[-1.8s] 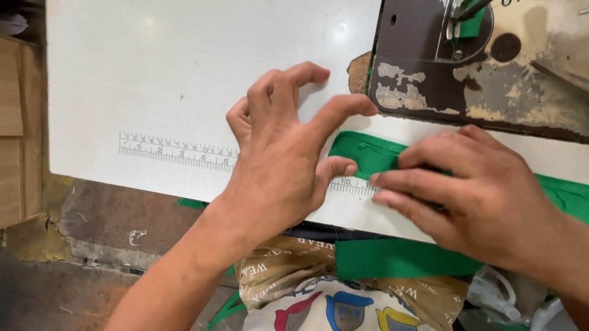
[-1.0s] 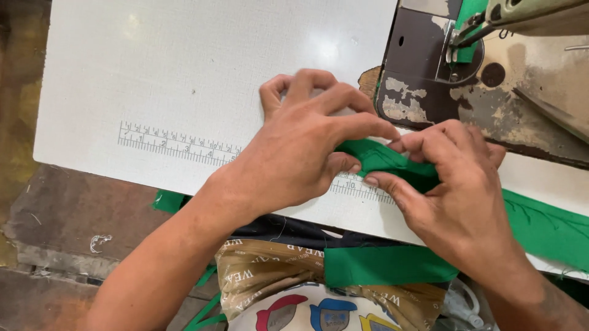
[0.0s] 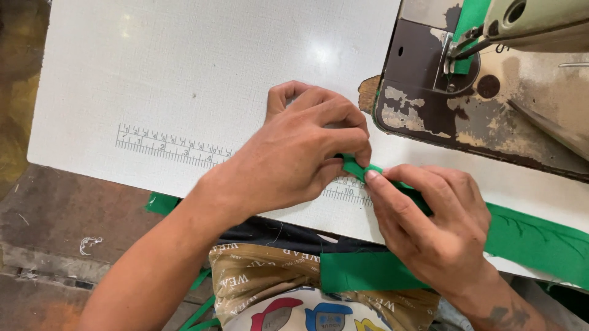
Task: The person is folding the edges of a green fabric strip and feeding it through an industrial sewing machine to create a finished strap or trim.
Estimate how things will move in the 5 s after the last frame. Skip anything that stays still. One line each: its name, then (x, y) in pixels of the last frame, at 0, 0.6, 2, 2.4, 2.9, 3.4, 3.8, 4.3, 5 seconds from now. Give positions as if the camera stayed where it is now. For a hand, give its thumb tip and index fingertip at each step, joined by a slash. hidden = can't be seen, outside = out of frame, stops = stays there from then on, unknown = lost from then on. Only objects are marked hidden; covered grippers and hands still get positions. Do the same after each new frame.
green fabric strip: (502, 234) (497, 230) (504, 227) (497, 226) (500, 227) (415, 207) (377, 257) (376, 238) (386, 235)
left hand: (337, 166)/(360, 165) (340, 152)/(334, 163) (361, 219)/(354, 164) (360, 215)/(356, 161) (364, 227)/(362, 170) (355, 137)/(364, 87) (370, 136)/(368, 103) (372, 146)/(368, 111) (371, 164)/(369, 108)
right hand: (375, 184)/(371, 172) (369, 185)/(368, 170) (374, 178)/(375, 169) (375, 186)/(369, 170) (371, 184)/(369, 170) (412, 214)/(418, 183) (378, 271)/(391, 268) (334, 238)/(371, 227) (381, 248)/(383, 264)

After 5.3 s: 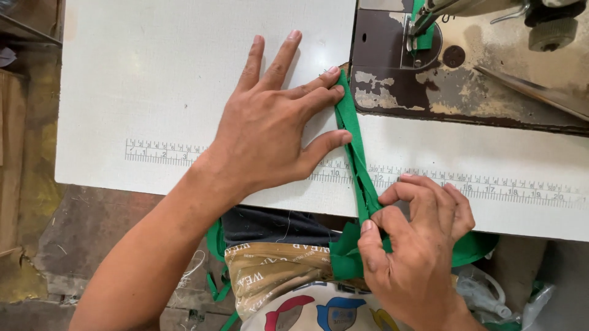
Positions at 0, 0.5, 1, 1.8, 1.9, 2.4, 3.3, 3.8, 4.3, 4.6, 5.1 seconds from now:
green fabric strip: (368, 204) (369, 206) (361, 206) (372, 223) (374, 224) (372, 216) (369, 214) (371, 216) (372, 211) stops
left hand: (351, 139)/(341, 91) (351, 148)/(342, 91) (350, 149)/(336, 94) (383, 179)/(397, 86) (383, 179)/(396, 80) (388, 172)/(367, 139) (379, 175)/(381, 145) (378, 142)/(390, 99) (377, 123)/(388, 89) (363, 120)/(373, 102) (366, 116)/(378, 101)
right hand: (371, 222)/(376, 232) (364, 226)/(374, 243) (367, 191)/(371, 189) (381, 195)/(388, 141) (380, 194)/(389, 140) (379, 192)/(388, 132) (365, 192)/(383, 121) (369, 197)/(386, 124) (370, 193)/(380, 133) stops

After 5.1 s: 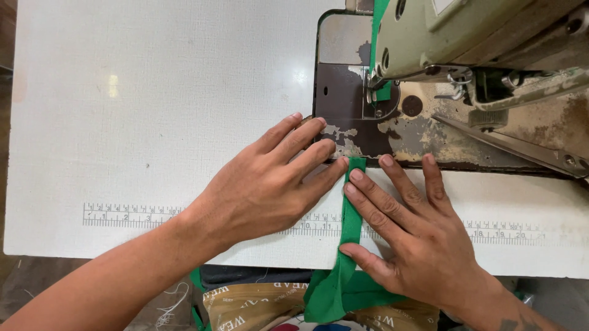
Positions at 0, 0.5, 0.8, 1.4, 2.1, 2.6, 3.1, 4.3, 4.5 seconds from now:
green fabric strip: (342, 267) (341, 268) (349, 249) (356, 232) (358, 228) (361, 219) (363, 215) (376, 211) (379, 214)
stitched green fabric strap: (377, 28) (377, 28) (377, 28) (377, 28) outside stops
left hand: (328, 175)/(339, 159) (340, 241)/(348, 211) (356, 245)/(359, 185) (358, 83)/(378, 48) (373, 137)/(373, 30) (358, 130)/(351, 98) (369, 172)/(367, 138) (371, 229)/(361, 187) (367, 230)/(366, 191)
right hand: (340, 247)/(346, 188) (338, 246)/(346, 181) (350, 218)/(360, 148) (355, 203)/(361, 142) (363, 192)/(368, 127) (368, 179)/(374, 115) (368, 175)/(371, 116) (385, 227)/(401, 242) (383, 237)/(399, 237)

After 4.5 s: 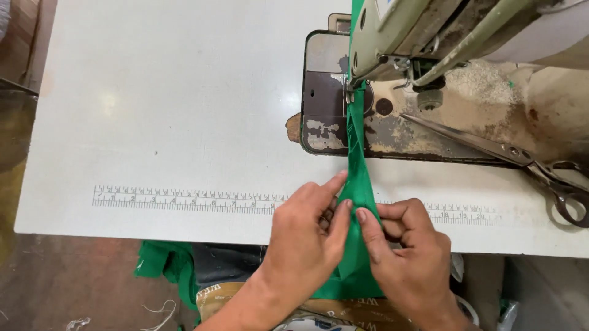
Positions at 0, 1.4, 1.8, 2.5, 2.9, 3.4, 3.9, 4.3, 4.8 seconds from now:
green fabric strip: (359, 195) (354, 200) (355, 200) (354, 197) (353, 200) (352, 192) (352, 180) (352, 179) (359, 194)
left hand: (349, 206)/(347, 174) (339, 207)/(344, 188) (335, 217)/(342, 195) (330, 215)/(339, 196) (328, 218)/(346, 202) (341, 170)/(357, 151) (342, 147)/(352, 124) (348, 153)/(350, 119) (350, 247)/(343, 214)
right hand: (364, 217)/(377, 217) (362, 218)/(365, 212) (360, 218)/(366, 211) (358, 175)/(349, 141) (356, 187)/(347, 156) (352, 199)/(343, 171) (353, 171)/(346, 145) (363, 192)/(371, 166) (367, 247)/(382, 254)

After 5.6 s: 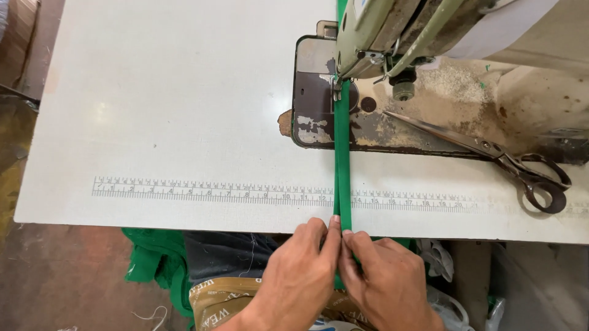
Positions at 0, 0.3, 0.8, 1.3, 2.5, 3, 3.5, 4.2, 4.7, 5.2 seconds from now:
green fabric strip: (343, 184) (343, 181) (344, 175) (343, 176) (344, 136) (342, 151) (343, 174) (343, 172) (342, 169) (346, 172)
left hand: (326, 245)/(336, 216) (328, 243)/(333, 219) (324, 239)/(334, 219) (325, 240)/(335, 221) (343, 40)/(360, 12) (311, 247)/(308, 256) (334, 254)/(326, 224) (331, 256)/(332, 233) (331, 268)/(334, 245) (327, 221)/(320, 205)
right hand: (338, 250)/(346, 251) (338, 256)/(343, 246) (338, 256)/(342, 248) (351, 171)/(352, 135) (330, 191)/(327, 167) (348, 228)/(373, 205) (349, 246)/(364, 235) (340, 254)/(344, 239) (338, 259)/(341, 256) (347, 263)/(347, 241)

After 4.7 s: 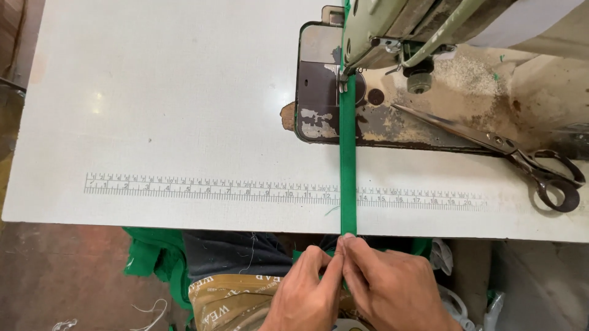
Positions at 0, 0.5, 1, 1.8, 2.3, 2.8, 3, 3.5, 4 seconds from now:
green fabric strip: (348, 165) (352, 169) (350, 169) (352, 164) (351, 164) (355, 161) (361, 152) (353, 151) (352, 153)
left hand: (336, 268)/(339, 245) (333, 221)/(326, 204) (342, 224)/(346, 217) (336, 248)/(345, 229) (336, 235)/(349, 220) (363, 226)/(351, 229) (371, 213)/(373, 213) (344, 182)/(364, 158) (344, 178)/(363, 138)
right hand: (343, 259)/(347, 256) (352, 262)/(352, 240) (356, 258)/(353, 249) (351, 264)/(351, 247) (344, 268)/(348, 250) (387, 186)/(381, 162) (381, 190)/(364, 167) (356, 195)/(343, 184) (341, 203)/(345, 184)

